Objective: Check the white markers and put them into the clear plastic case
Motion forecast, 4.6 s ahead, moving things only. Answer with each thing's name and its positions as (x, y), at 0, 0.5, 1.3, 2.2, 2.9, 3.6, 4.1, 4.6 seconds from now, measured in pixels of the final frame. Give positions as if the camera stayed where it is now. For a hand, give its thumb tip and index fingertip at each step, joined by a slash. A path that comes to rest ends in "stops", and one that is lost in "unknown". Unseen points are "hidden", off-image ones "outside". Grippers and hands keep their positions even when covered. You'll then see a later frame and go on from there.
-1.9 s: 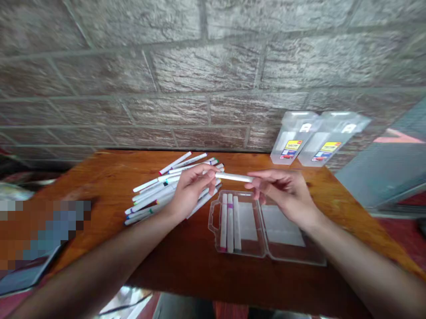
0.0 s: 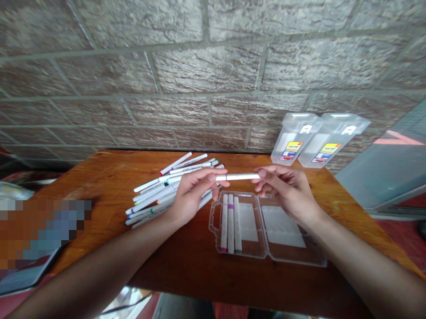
white marker: (238, 177) (240, 178) (243, 179) (244, 183) (244, 179) stops
left hand: (216, 175)/(226, 171) (217, 179)/(229, 171) (225, 187)/(236, 175) (225, 186)/(236, 179) (228, 187)/(234, 177) (227, 181)/(231, 172) (222, 176)/(228, 173) (225, 185)/(232, 172)
right hand: (258, 172)/(255, 174) (260, 171)/(257, 173) (260, 169)/(259, 174) (260, 172)/(257, 174) (262, 169)/(261, 175) stops

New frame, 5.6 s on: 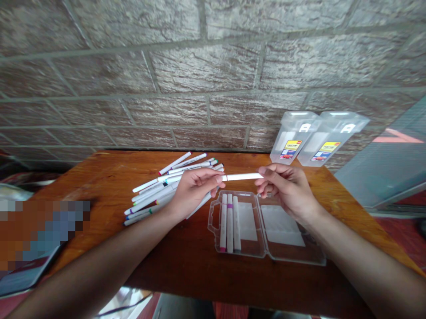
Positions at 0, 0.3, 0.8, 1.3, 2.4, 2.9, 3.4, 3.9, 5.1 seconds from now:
white marker: (239, 177) (238, 178) (238, 179) (239, 180) (243, 196) (243, 197) (243, 197) (242, 198) (237, 184)
left hand: (224, 178)/(226, 176) (226, 178)/(224, 179) (227, 180)/(223, 182) (228, 182)/(224, 181) (232, 199)/(235, 198) (234, 200)/(234, 197) (231, 201)/(235, 199) (234, 201)/(233, 199) (222, 179)/(223, 181)
right hand: (259, 170)/(260, 178) (257, 172)/(258, 180) (255, 174)/(255, 181) (254, 176)/(255, 184) (238, 201)/(242, 201) (242, 201)/(241, 203) (237, 202)/(242, 201) (241, 202)/(238, 199) (244, 187)/(245, 186)

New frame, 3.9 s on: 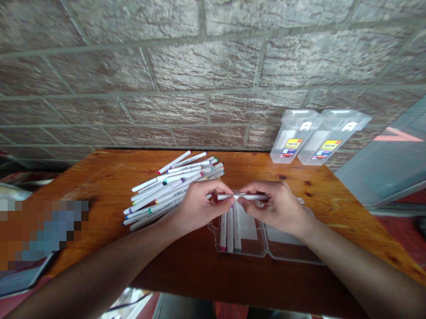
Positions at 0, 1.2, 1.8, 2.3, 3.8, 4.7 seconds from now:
white marker: (242, 197) (237, 183) (233, 177) stops
left hand: (234, 200)/(233, 198) (221, 178)/(223, 180) (214, 170)/(217, 174) (213, 168)/(215, 172) (212, 167)/(215, 171) (215, 169)/(219, 173)
right hand: (241, 201)/(238, 198) (245, 186)/(245, 185) (252, 179)/(252, 179) (257, 183)/(251, 176) (259, 186)/(249, 177) (253, 178)/(252, 177)

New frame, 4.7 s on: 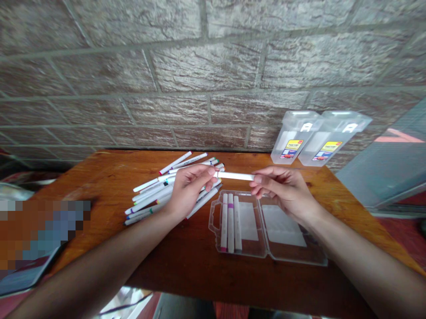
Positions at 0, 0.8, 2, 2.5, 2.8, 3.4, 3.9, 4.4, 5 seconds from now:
white marker: (234, 176) (239, 175) (240, 176) (238, 176) (238, 178) (239, 181) (241, 185) (244, 193) (245, 194)
left hand: (216, 170)/(220, 173) (217, 176)/(226, 169) (222, 178)/(226, 172) (226, 179)/(226, 176) (229, 180)/(225, 179) (230, 183)/(223, 182) (229, 189)/(229, 185) (233, 196)/(235, 194) (233, 199)/(237, 197)
right hand: (254, 179)/(253, 178) (260, 171)/(259, 173) (260, 170)/(262, 173) (260, 173)/(261, 175) (260, 175)/(261, 176) (252, 181)/(255, 182) (243, 190)/(246, 187) (240, 198)/(245, 198) (239, 199)/(247, 201)

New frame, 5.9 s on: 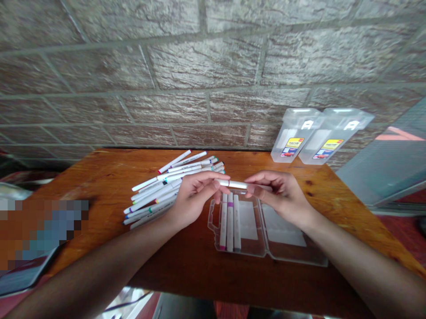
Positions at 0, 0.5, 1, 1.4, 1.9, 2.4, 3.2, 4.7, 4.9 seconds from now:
white marker: (241, 185) (236, 180) (232, 176) (232, 176) (232, 177) (232, 176) (236, 175) (239, 178) (239, 178)
left hand: (224, 182)/(231, 180) (215, 174)/(222, 173) (210, 172)/(217, 169) (210, 172)/(217, 169) (210, 172)/(217, 169) (210, 171)/(217, 167) (214, 173)/(222, 170) (218, 177)/(227, 174) (218, 178)/(227, 174)
right hand: (246, 189)/(244, 186) (251, 182)/(247, 180) (258, 180)/(251, 174) (261, 180)/(252, 173) (265, 180)/(253, 172) (264, 179)/(254, 172) (260, 171)/(256, 169) (260, 171)/(258, 172) (260, 171)/(259, 172)

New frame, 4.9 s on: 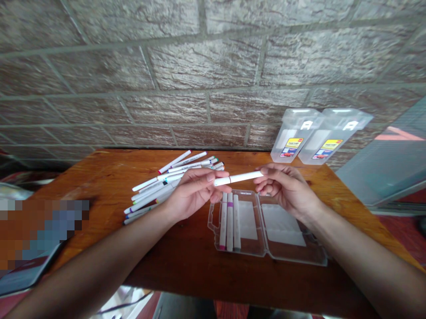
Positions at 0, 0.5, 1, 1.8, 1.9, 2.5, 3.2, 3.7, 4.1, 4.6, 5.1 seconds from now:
white marker: (239, 178) (240, 176) (240, 176) (238, 176) (238, 176) (238, 178) (237, 179) (237, 179) (237, 180) (240, 187) (244, 194)
left hand: (218, 178)/(227, 174) (221, 180)/(227, 171) (223, 177)/(228, 172) (225, 180)/(227, 173) (225, 181)/(226, 174) (228, 183)/(226, 179) (231, 187)/(225, 181) (228, 181)/(224, 179) (231, 184)/(222, 182) (232, 188)/(229, 186) (234, 199)/(238, 197)
right hand: (259, 171)/(258, 172) (260, 170)/(260, 171) (263, 167)/(262, 170) (262, 170)/(261, 173) (261, 171)/(260, 173) (260, 172)/(259, 176) (259, 172)/(259, 178) (258, 173)/(257, 178) (256, 176)/(256, 180) (242, 192)/(243, 190) (238, 199)/(245, 202)

